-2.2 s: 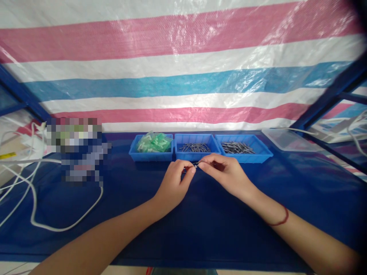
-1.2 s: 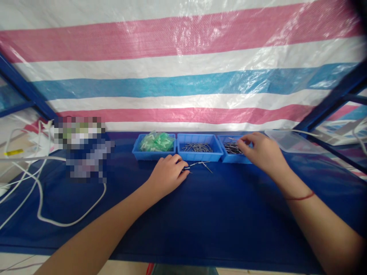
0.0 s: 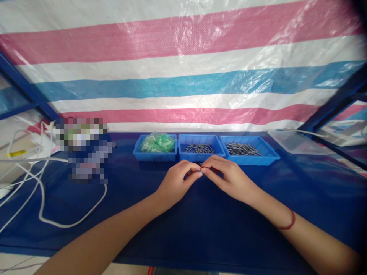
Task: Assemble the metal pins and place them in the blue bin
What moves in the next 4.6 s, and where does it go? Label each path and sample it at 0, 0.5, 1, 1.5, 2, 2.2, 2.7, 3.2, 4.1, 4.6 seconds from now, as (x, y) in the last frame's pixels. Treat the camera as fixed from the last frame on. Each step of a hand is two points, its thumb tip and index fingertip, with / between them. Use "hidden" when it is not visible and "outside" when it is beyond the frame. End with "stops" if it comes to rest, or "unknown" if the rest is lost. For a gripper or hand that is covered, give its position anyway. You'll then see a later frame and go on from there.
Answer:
metal pin: (201, 170) (199, 167) (200, 164) (241, 138) hidden hidden hidden hidden hidden hidden
metal pin: (195, 166) (195, 166) (195, 166) (195, 166) (195, 171) (196, 169) (200, 169) (202, 170) hidden hidden
left hand: (201, 174)/(201, 173) (200, 169)/(197, 169) (198, 167)/(199, 167) (193, 175)/(192, 170) (191, 172)/(191, 173) (192, 171)/(193, 173) (197, 169)/(201, 174) (203, 176)/(200, 176) (194, 174)/(197, 174) (194, 170)/(198, 172)
right hand: (205, 171)/(201, 175) (200, 176)/(197, 178) (207, 167)/(204, 169) (244, 139)/(244, 142) (217, 159)/(214, 161) (207, 172)/(203, 172) (203, 171)/(201, 173) (205, 171)/(205, 174) (230, 148)/(231, 150) (207, 173)/(202, 169)

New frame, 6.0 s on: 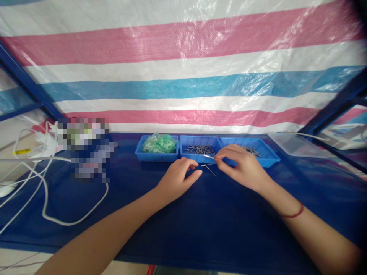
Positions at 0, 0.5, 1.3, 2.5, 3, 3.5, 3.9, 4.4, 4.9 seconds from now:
metal pin: (210, 170) (210, 170) (206, 170) (203, 171) (215, 150) hidden hidden hidden hidden
left hand: (200, 172)/(198, 168) (201, 182)/(204, 174) (201, 183)/(204, 174) (204, 177)/(202, 180) (202, 171)/(201, 175) (203, 183)/(204, 185) (203, 187)/(205, 186) (203, 185)/(204, 184) (202, 183)/(203, 182)
right hand: (219, 160)/(218, 163) (236, 147)/(238, 151) (210, 173)/(208, 173) (205, 172)/(203, 174) (224, 156)/(220, 159) (246, 144)/(249, 149) (225, 155)/(235, 167) (207, 172)/(203, 168) (208, 173)/(206, 174)

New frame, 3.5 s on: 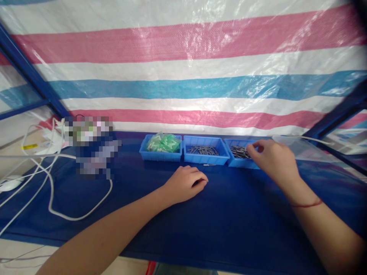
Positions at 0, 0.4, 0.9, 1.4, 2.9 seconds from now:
left hand: (207, 183)/(207, 185) (207, 187)/(208, 186) (206, 185)/(207, 184) (205, 183)/(207, 182) (203, 172)/(204, 172)
right hand: (250, 146)/(253, 151) (230, 156)/(239, 168) (211, 172)/(206, 168) (211, 173)/(209, 175) (209, 166)/(209, 170)

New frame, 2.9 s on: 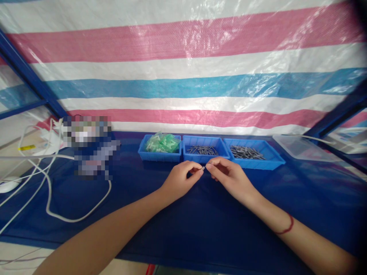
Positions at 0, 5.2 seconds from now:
left hand: (202, 172)/(203, 173) (205, 185)/(205, 172)
right hand: (208, 166)/(208, 170) (184, 192)/(179, 192)

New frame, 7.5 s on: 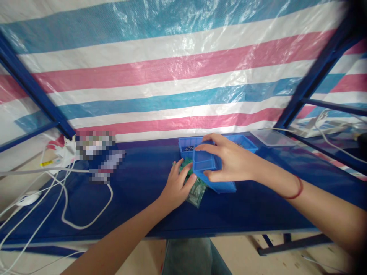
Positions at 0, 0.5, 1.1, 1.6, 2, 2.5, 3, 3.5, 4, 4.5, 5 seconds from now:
blue plastic bin: (212, 170) (226, 156) (236, 126) (199, 151) (158, 151) (162, 149) stops
blue plastic bin: (189, 146) (189, 146) (189, 146) (189, 146) (189, 146) (189, 146) (189, 146) (189, 146) (189, 146) (193, 147) (198, 138)
pile of small green plastic bags: (194, 183) (209, 185) (209, 184) (209, 184) (209, 184) (209, 180) (206, 184) (203, 172) (205, 175) (208, 176) (209, 174)
bunch of thin metal pins: (189, 148) (189, 148) (189, 148) (189, 148) (189, 148) (189, 148) (189, 148) (189, 148) (189, 148) (194, 148) (198, 138)
left hand: (194, 177)/(194, 164) (193, 178)/(190, 165) (214, 207)/(204, 177) (187, 174)/(185, 171) (155, 164)/(155, 164) (156, 159)/(160, 154) (207, 218)/(210, 173) (198, 185)/(201, 166) (204, 193)/(203, 172) (203, 187)/(202, 171) (199, 182)/(200, 168)
right hand: (206, 172)/(194, 150) (217, 165)/(209, 142) (224, 136)/(246, 111) (216, 188)/(234, 133) (235, 213)/(229, 175) (233, 211)/(225, 175) (219, 208)/(210, 171) (213, 176)/(211, 161) (216, 169)/(213, 157) (209, 154)/(203, 147) (214, 146)/(210, 144)

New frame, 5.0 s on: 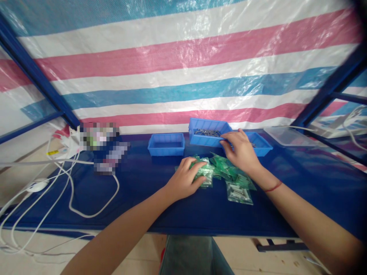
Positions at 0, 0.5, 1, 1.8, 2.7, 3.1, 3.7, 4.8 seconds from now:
blue plastic bin: (210, 133) (243, 153) (227, 158) (214, 155) (212, 156) (226, 156) (223, 120) (201, 135)
pile of small green plastic bags: (218, 173) (207, 167) (201, 167) (207, 190) stops
bunch of thin metal pins: (208, 133) (243, 153) (216, 166) hidden hidden (215, 181) stops
left hand: (206, 179)/(207, 164) (193, 159)/(191, 150) (191, 157)/(189, 147) (209, 181)/(211, 167) (211, 185)/(214, 175) (215, 186)/(215, 178) (214, 184)/(218, 173) (211, 181)/(208, 165)
right hand: (223, 143)/(219, 140) (269, 157)/(253, 154) (232, 175)/(227, 170) (199, 172)/(207, 173) (193, 171)/(200, 172) (204, 161)/(213, 166) (224, 102)/(239, 117) (204, 140)/(204, 138)

